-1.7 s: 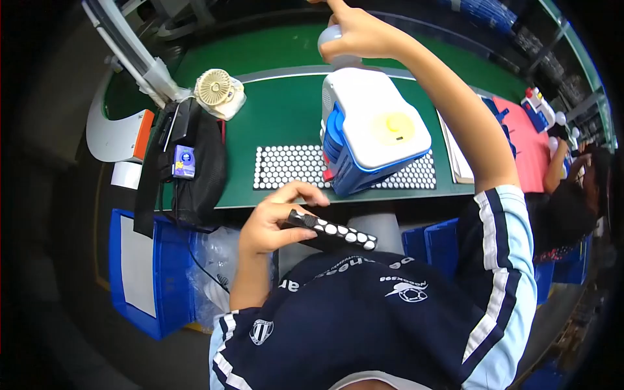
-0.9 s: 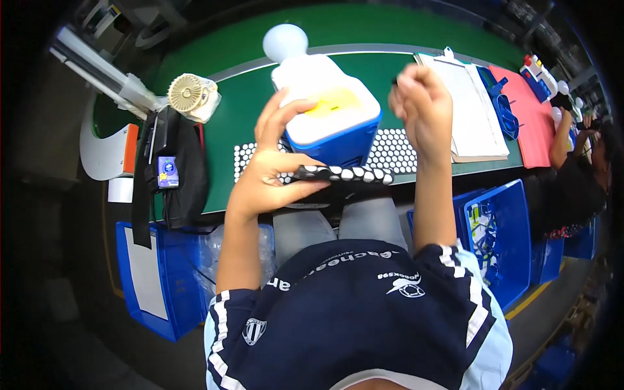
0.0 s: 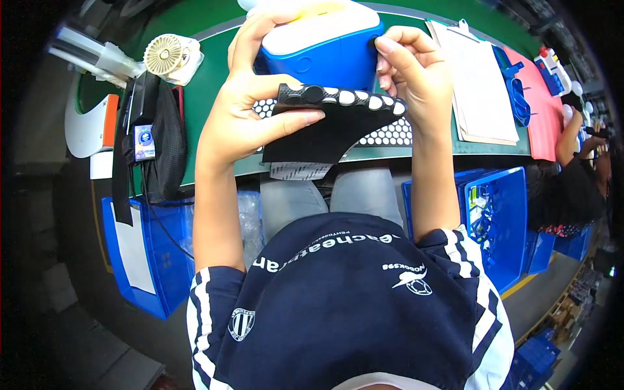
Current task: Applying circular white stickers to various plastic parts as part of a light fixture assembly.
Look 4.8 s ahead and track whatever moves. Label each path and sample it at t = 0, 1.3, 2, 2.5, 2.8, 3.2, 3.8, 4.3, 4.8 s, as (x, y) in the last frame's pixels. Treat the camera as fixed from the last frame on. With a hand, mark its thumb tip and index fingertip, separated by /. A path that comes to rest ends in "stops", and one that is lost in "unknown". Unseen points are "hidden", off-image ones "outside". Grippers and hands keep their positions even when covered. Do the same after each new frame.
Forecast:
white and blue toy with bulb: (320, 41) (316, 42) (342, 41) (342, 39) (341, 32) (336, 34) (332, 37) stops
small round black pad: (374, 42) (370, 31) (393, 40) (391, 32) (389, 28) hidden hidden hidden hidden
small round black pad: hidden hidden hidden hidden (367, 65) (352, 49) (354, 40) stops
left hand: (307, 120)/(309, 96) (309, 114)/(306, 92) (348, 119)/(343, 92) (345, 113)/(348, 84) (346, 101)/(349, 73) (340, 106)/(336, 78) (349, 105)/(348, 75) stops
right hand: (381, 41)/(377, 38) (375, 28)/(388, 44) (361, 98)/(373, 82) (361, 91)/(375, 78) (377, 70)/(391, 58) (366, 50)/(366, 43) (368, 40)/(366, 37) (367, 40)/(367, 37) (363, 39)/(366, 38)

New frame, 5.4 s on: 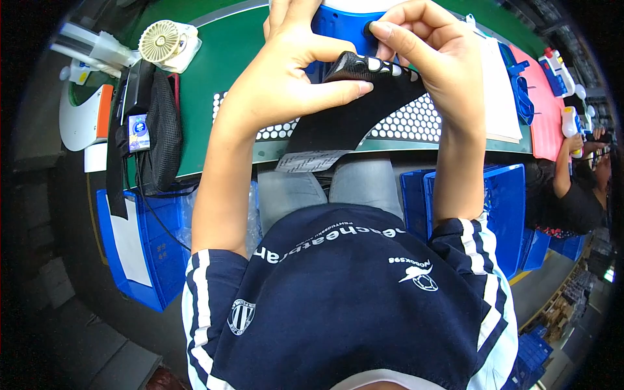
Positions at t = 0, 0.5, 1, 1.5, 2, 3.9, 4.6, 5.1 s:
white and blue toy with bulb: (346, 21) (357, 22) (369, 24) (363, 25) (357, 30) (337, 27) (338, 25) (322, 20)
black sheet of round stickers: (343, 112) (353, 112) (353, 116) (337, 115) (337, 109) (320, 97) (324, 99) (317, 101)
small round black pad: (369, 28) (374, 32) (378, 36) (364, 28) (351, 21) (306, 5) (319, 4) (301, 7)
left hand: (362, 97)/(366, 67) (370, 94)/(374, 68) (378, 94)/(379, 69) (375, 91)/(378, 67) (346, 91)/(335, 61) (312, 86)/(304, 52) (315, 82)/(310, 48) (313, 80)/(309, 2)
right hand: (402, 44)/(402, 34) (382, 22)/(407, 25) (390, 75)/(403, 60) (389, 77)/(398, 64) (403, 100)/(404, 96) unknown

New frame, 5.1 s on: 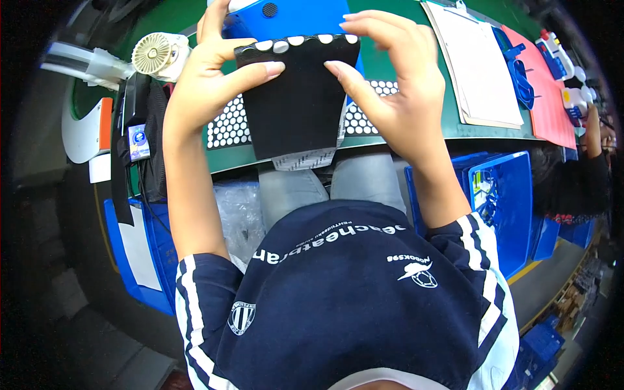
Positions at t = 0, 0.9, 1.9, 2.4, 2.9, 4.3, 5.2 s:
white and blue toy with bulb: (293, 19) (294, 23) (315, 41) (310, 44) (304, 44) stops
black sheet of round stickers: (295, 99) (300, 108) (270, 115) (270, 118) (266, 116) (272, 114) (275, 118)
small round black pad: (269, 10) (286, 13) (273, 13) stops
left hand: (289, 79)/(279, 3) (287, 79)/(284, 30) (232, 115)/(232, 85) (224, 110)/(218, 93) (234, 96)/(224, 88) (243, 97)/(239, 68) (236, 115)/(235, 85)
right hand: (339, 61)/(346, 30) (340, 58)/(345, 45) (338, 122)/(337, 120) (336, 121)/(335, 120) (332, 122)/(332, 119) (329, 128)/(348, 120) (333, 121)/(320, 126)

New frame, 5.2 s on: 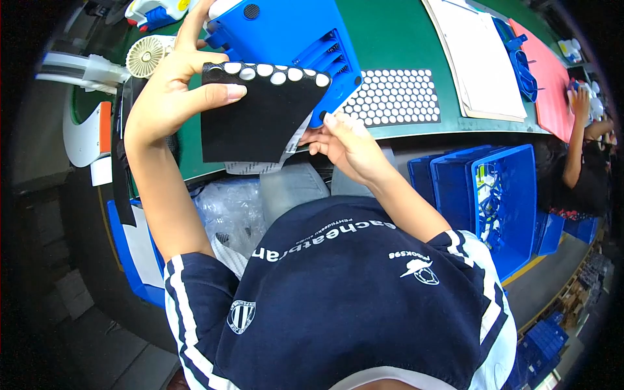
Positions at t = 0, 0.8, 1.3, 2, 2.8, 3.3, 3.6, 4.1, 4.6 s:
white and blue toy with bulb: (288, 41) (301, 47) (289, 76) outside outside outside stops
white and blue toy with bulb: (156, 12) (156, 12) (156, 12) (156, 12) (156, 12) outside hidden (299, 54) (257, 20)
black sheet of round stickers: (258, 115) (254, 125) (231, 192) (219, 88) (228, 79) (107, 79) (124, 134) (337, 162) (292, 121)
small round black pad: (252, 12) (278, 46) hidden hidden hidden hidden hidden hidden hidden
left hand: (221, 114)/(214, 85) (249, 116)/(228, 97) (203, 203)/(202, 180) (184, 54)/(228, 6) (188, 69)/(205, 56) (71, 102)/(76, 78) (70, 142)/(80, 105) (326, 167)/(291, 146) (294, 87)/(285, 62)
right hand: (325, 115)/(313, 121) (327, 121)/(294, 108) (341, 89)/(285, 102) (455, 9)/outside outside outside unknown

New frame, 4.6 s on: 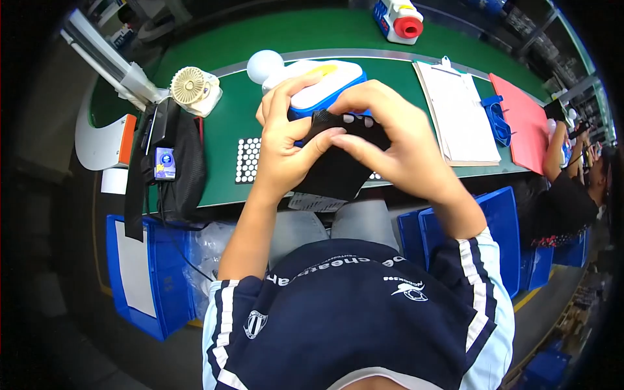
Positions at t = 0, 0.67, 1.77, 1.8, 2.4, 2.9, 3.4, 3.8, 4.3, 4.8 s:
white and blue toy with bulb: (317, 86) (339, 97) (334, 104) (334, 105) (344, 103) (349, 101) (354, 104) (340, 104) (329, 107) (327, 108)
black sheet of round stickers: (336, 161) (357, 166) (355, 166) (355, 166) (364, 172) (367, 166) (369, 169) (359, 165) (341, 168) (343, 168)
small round black pad: hidden (383, 97) (378, 88) (377, 89) (391, 97) (395, 96) (400, 99) (390, 96) (378, 89) (376, 90)
left hand: (342, 139)/(335, 121) (357, 156)/(340, 142) (349, 163)/(340, 139) (349, 163)/(340, 140) (361, 165)/(358, 139) (361, 158)/(361, 135) (367, 160)/(368, 135) (351, 159)/(352, 137) (325, 157)/(329, 138) (328, 154)/(330, 136)
right hand: (341, 134)/(344, 104) (388, 96)/(385, 90) (387, 89)/(384, 86) (385, 89)/(384, 86) (376, 150)/(382, 123) (377, 143)/(385, 127) (391, 152)/(400, 142) (397, 166)/(398, 162) (378, 174)/(378, 171) (376, 171)/(376, 168)

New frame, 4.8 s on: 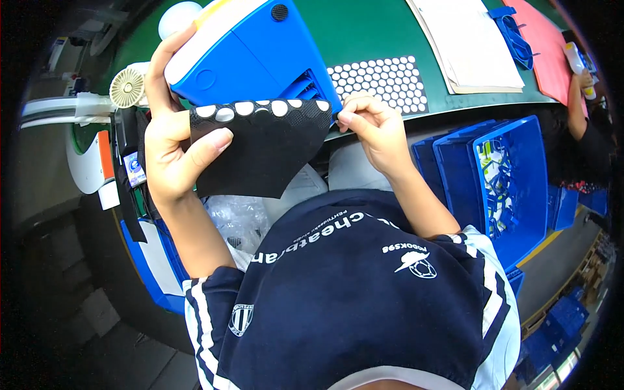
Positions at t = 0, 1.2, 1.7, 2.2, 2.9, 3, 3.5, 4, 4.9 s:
white and blue toy with bulb: (252, 57) (242, 53) (244, 58) (257, 58) (232, 71) (231, 72) (233, 72) (251, 52) (241, 56)
black sheet of round stickers: (258, 146) (257, 133) (260, 143) (267, 160) (250, 170) (249, 171) (254, 170) (272, 153) (270, 159)
small round black pad: (279, 13) (270, 7) (286, 15) (313, 22) hidden hidden hidden hidden (291, 22)
small round black pad: hidden hidden hidden (307, 77) (259, 70) (259, 69) (260, 68) (264, 53) (248, 66)
left hand: (225, 139)/(230, 108) (227, 123)/(232, 97) (248, 140)/(244, 107) (255, 146)/(256, 113) (269, 145)/(251, 113) (269, 146)/(251, 115) (277, 142)/(257, 113) (278, 131)/(270, 103) (288, 109)/(281, 85)
right hand: (343, 118)/(342, 113) (353, 105)/(371, 73) (312, 114)/(321, 92) (316, 82)/(320, 61) (271, 67)/(280, 63) (270, 67)/(280, 63) (269, 67)/(281, 59) (276, 62)/(290, 53) (275, 103)/(264, 77)

